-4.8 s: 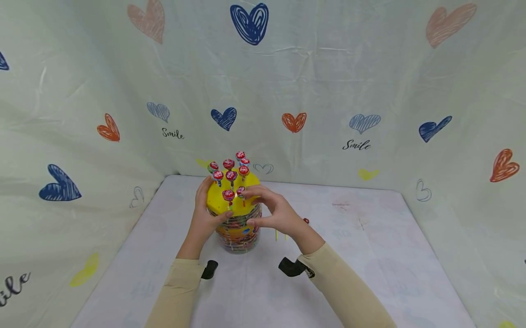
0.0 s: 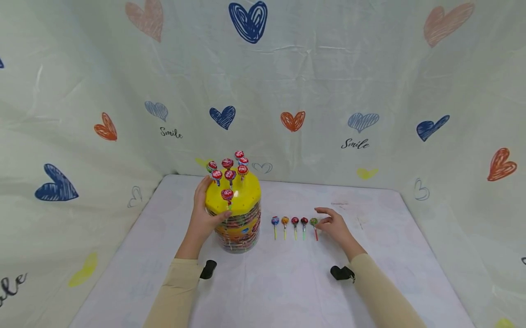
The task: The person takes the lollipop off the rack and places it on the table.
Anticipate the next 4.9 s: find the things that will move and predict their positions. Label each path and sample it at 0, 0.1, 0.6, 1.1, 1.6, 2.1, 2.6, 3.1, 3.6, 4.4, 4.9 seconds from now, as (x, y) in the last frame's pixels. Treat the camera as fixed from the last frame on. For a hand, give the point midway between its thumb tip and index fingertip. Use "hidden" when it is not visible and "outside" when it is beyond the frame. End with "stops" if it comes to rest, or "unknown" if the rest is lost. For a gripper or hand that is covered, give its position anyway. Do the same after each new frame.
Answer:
red lollipop with green stick: (228, 199) (228, 199) (228, 199) (228, 199) (228, 199) (227, 199) (229, 197) (240, 191) (267, 213) (274, 235) (277, 238)
right hand: (314, 218) (312, 215) (282, 208) (256, 203) (237, 201) (228, 207) (230, 204) (240, 199) (267, 217) (272, 236) (275, 240)

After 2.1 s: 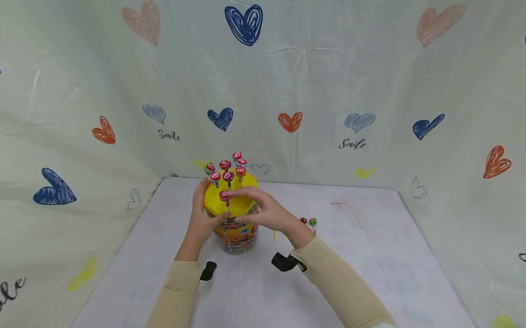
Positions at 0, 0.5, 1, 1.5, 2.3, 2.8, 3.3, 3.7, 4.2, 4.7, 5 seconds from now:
red lollipop with green stick: (226, 200) (228, 198) (238, 192) (266, 213) (273, 235) (276, 239) (276, 243) (273, 244) stops
right hand: (227, 208) (228, 205) (238, 200) (265, 217) (272, 236) (274, 241) (273, 245) (271, 246) stops

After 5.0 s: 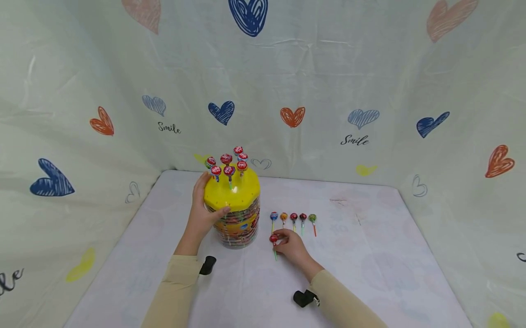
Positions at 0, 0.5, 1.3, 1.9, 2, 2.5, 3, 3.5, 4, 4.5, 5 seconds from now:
orange lollipop with yellow stick: (242, 169) (242, 169) (242, 169) (242, 169) (242, 169) (242, 169) (242, 169) (241, 168) (241, 167) (264, 175) (278, 207)
right hand: (271, 243) (269, 243) (269, 244) (273, 242) (275, 237) (264, 202) (247, 190) (237, 184) (236, 180) (260, 187) (276, 215)

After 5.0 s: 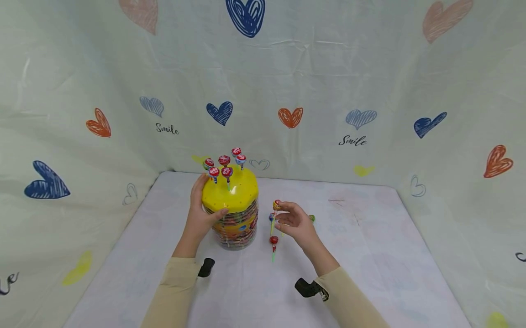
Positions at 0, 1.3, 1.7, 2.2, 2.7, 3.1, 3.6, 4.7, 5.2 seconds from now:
orange lollipop with yellow stick: (276, 208) (285, 237) (283, 239) stops
right hand: (274, 216) (281, 241) (280, 244) (279, 245) (279, 246) (279, 247) (279, 246) (261, 204) (237, 196)

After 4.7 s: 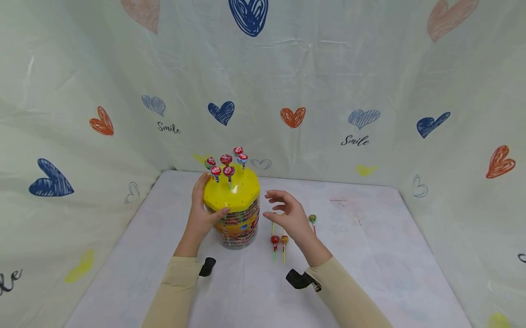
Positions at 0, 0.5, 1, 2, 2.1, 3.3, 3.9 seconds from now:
purple lollipop with green stick: (229, 174) (229, 174) (229, 174) (244, 174) (250, 177) (292, 227) (294, 239)
right hand: (262, 204) (238, 195) (226, 188) (242, 185) (248, 187) (291, 231) (292, 244)

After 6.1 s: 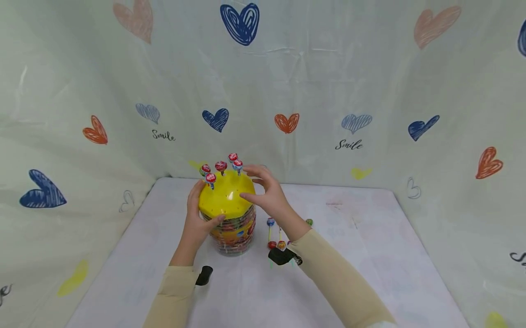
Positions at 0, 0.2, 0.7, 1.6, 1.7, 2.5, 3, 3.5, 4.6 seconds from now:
light blue lollipop: (238, 167) (237, 166) (236, 165) (248, 163) (254, 168) (286, 211) (298, 229) (305, 240) (301, 246)
right hand: (238, 181) (233, 178) (230, 176) (242, 177) (249, 181) (284, 217) (297, 234) (302, 245) (300, 252)

